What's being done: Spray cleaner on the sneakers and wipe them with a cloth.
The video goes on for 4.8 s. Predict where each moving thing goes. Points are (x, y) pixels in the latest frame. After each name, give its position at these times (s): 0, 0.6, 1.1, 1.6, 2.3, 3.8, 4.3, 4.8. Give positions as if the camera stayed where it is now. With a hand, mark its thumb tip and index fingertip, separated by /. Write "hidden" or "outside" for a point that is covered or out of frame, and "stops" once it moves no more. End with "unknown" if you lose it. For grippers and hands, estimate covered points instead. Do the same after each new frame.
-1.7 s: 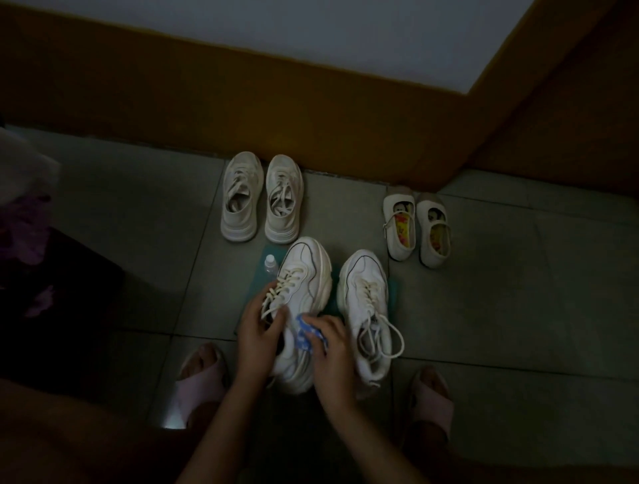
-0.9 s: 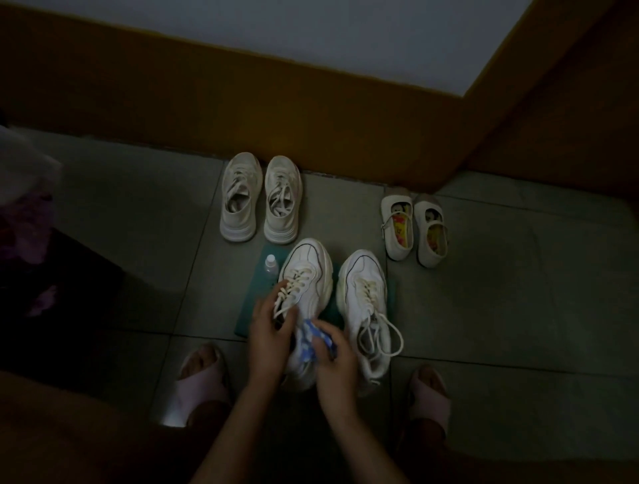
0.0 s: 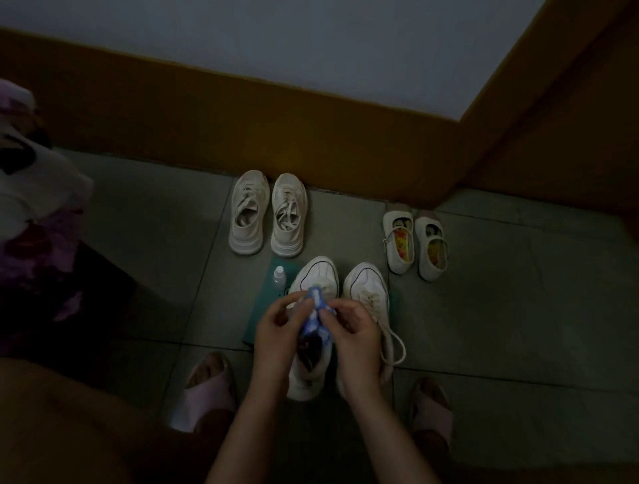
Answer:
blue and white patterned cloth: (316, 313) (284, 312) (247, 294) (248, 302) (256, 304) (309, 272) (317, 273) (303, 290)
small clear spray bottle: (279, 276) (279, 276) (279, 276) (283, 255) (282, 255) (275, 263) stops
left hand: (311, 301)/(311, 295) (269, 299)/(268, 290) (232, 282)/(233, 278) (249, 290)/(241, 286) (259, 290)/(258, 296) (311, 270)/(313, 258) (314, 272)/(318, 264) (296, 288)/(299, 284)
right hand: (319, 311)/(324, 305) (300, 313)/(336, 288) (289, 281)/(306, 257) (281, 251)/(280, 247) (281, 259)/(281, 240) (299, 302)/(336, 283) (313, 314)/(336, 282) (313, 321)/(333, 287)

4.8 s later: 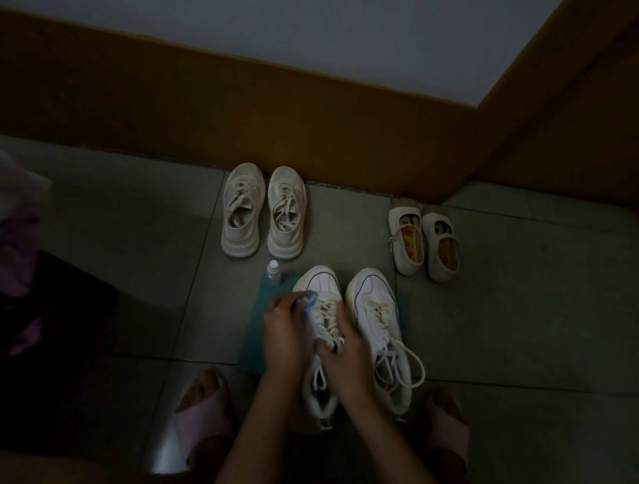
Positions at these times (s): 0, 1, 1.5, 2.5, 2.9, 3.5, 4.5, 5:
white sneaker with dark piping: (321, 341) (322, 342) (316, 342) (313, 351) (313, 351) (311, 352) (315, 347) (316, 347)
blue and white patterned cloth: (307, 301) (310, 287) (293, 322) (300, 385) (295, 407) (294, 315) (318, 276) (307, 295)
left hand: (298, 300)/(302, 295) (303, 286)/(303, 280) (291, 319)/(296, 321) (296, 379)/(299, 388) (304, 396)/(300, 406) (293, 309)/(298, 308) (310, 274)/(313, 268) (297, 299)/(301, 292)
right hand: (319, 338)/(341, 298) (321, 334)/(341, 298) (315, 336)/(337, 299) (316, 332)/(335, 301) (315, 333)/(335, 301) (316, 335)/(333, 302) (315, 324)/(332, 295) (318, 324)/(338, 294)

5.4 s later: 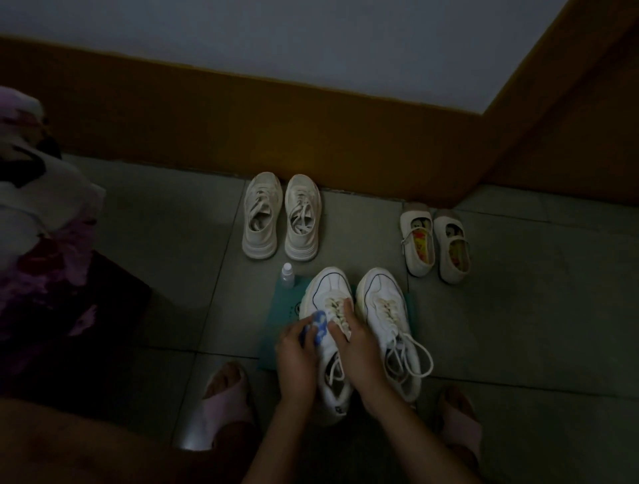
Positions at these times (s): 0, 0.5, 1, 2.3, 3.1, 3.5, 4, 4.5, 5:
white sneaker with dark piping: (329, 339) (327, 340) (327, 342) (332, 348) (330, 344) (317, 347) (311, 345) stops
blue and white patterned cloth: (316, 326) (318, 351) (308, 389) (360, 391) (391, 383) (357, 344) (329, 273) (331, 277) (329, 337)
left hand: (313, 324)/(318, 321) (315, 351)/(320, 346) (308, 385)/(313, 385) (332, 363)/(349, 372) (345, 395)/(311, 353) (313, 404)/(296, 360) (304, 403)/(292, 364) (313, 399)/(290, 362) (311, 401)/(287, 362)
right hand: (334, 318)/(348, 293) (330, 318)/(346, 294) (327, 317)/(346, 295) (369, 388)/(376, 371) (403, 378)/(406, 358) (367, 334)/(366, 320) (327, 272)/(326, 268) (329, 278)/(333, 284) (323, 333)/(326, 321)

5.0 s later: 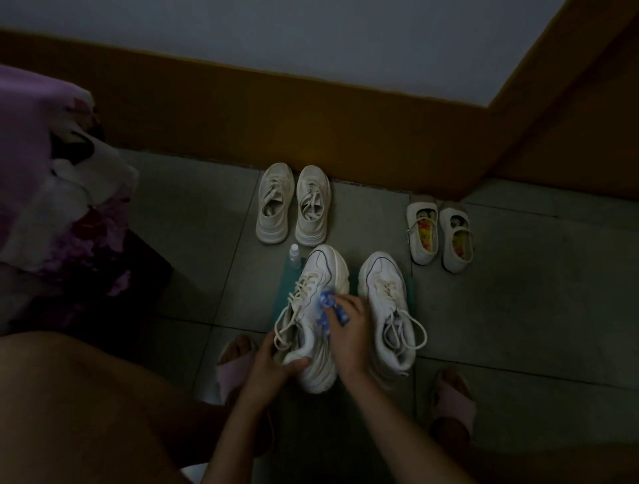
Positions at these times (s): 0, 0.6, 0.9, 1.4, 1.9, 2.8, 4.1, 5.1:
white sneaker with dark piping: (313, 315) (313, 318) (311, 320) (313, 319) (311, 317) (310, 315) (328, 318) (328, 317)
blue and white patterned cloth: (332, 309) (339, 245) (320, 245) (335, 263) (322, 309) (308, 321) (337, 370) (332, 365)
left hand: (313, 363)/(293, 331) (311, 363)/(295, 330) (309, 362)/(293, 330) (308, 359)/(295, 332) (308, 360)/(292, 335) (304, 364)/(292, 334) (332, 359)/(309, 332) (291, 320)/(299, 321)
right hand: (327, 305)/(330, 296) (339, 242)/(336, 245) (319, 246)/(313, 240) (334, 263)/(331, 256) (322, 307)/(319, 300) (305, 327)/(306, 309) (328, 368)/(327, 363) (332, 358)/(338, 350)

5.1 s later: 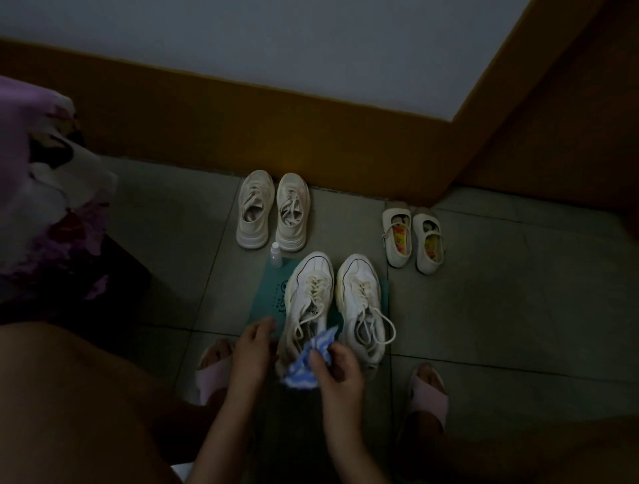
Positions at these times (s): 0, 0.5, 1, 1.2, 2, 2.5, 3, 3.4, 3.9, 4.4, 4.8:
blue and white patterned cloth: (310, 360) (276, 293) (331, 261) (329, 266) (329, 262) (330, 254) (318, 251) (308, 261) (298, 284) (276, 310) (278, 293)
left hand: (270, 319)/(278, 320) (279, 292)/(277, 299) (333, 266)/(329, 260) (328, 269)/(331, 259) (326, 272)/(325, 268) (332, 258)/(327, 255) (315, 255)/(311, 252) (305, 270)/(303, 275) (300, 291)/(298, 301) (279, 314)/(280, 322) (282, 305)/(281, 301)
right hand: (309, 354)/(315, 345) (314, 303)/(321, 283) (290, 296)/(332, 274) (302, 294)/(333, 273) (305, 297)/(330, 276) (308, 299)/(332, 278) (310, 293)/(329, 280) (310, 292)/(327, 280) (312, 310)/(328, 287) (310, 309)/(331, 288) (323, 310)/(329, 300)

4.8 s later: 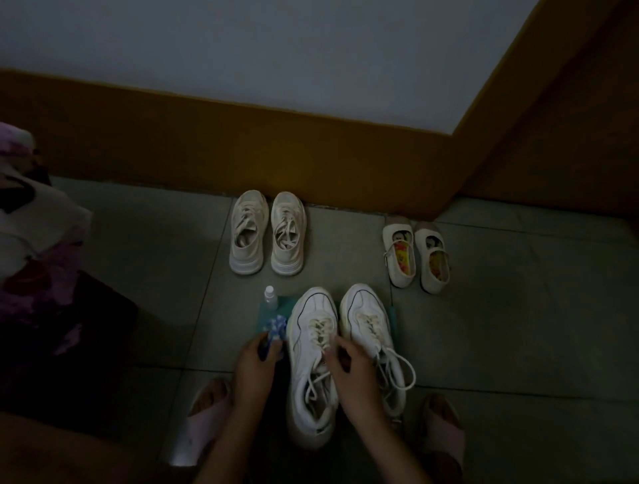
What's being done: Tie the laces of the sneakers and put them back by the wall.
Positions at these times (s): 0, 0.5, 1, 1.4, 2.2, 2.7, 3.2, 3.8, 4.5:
left hand: (280, 341)/(278, 337) (284, 349)/(294, 348) (311, 370)/(320, 360) (317, 331)/(317, 344) (320, 311)/(315, 279) (328, 338)/(332, 334) (326, 323)/(330, 340) (321, 324)/(328, 338) (317, 336)/(319, 335)
right hand: (325, 349)/(331, 335) (340, 364)/(333, 344) (327, 366)/(321, 358) (354, 328)/(348, 346) (344, 329)/(341, 338) (332, 300)/(322, 299) (336, 318)/(333, 315) (327, 333)/(320, 314) (340, 338)/(320, 325)

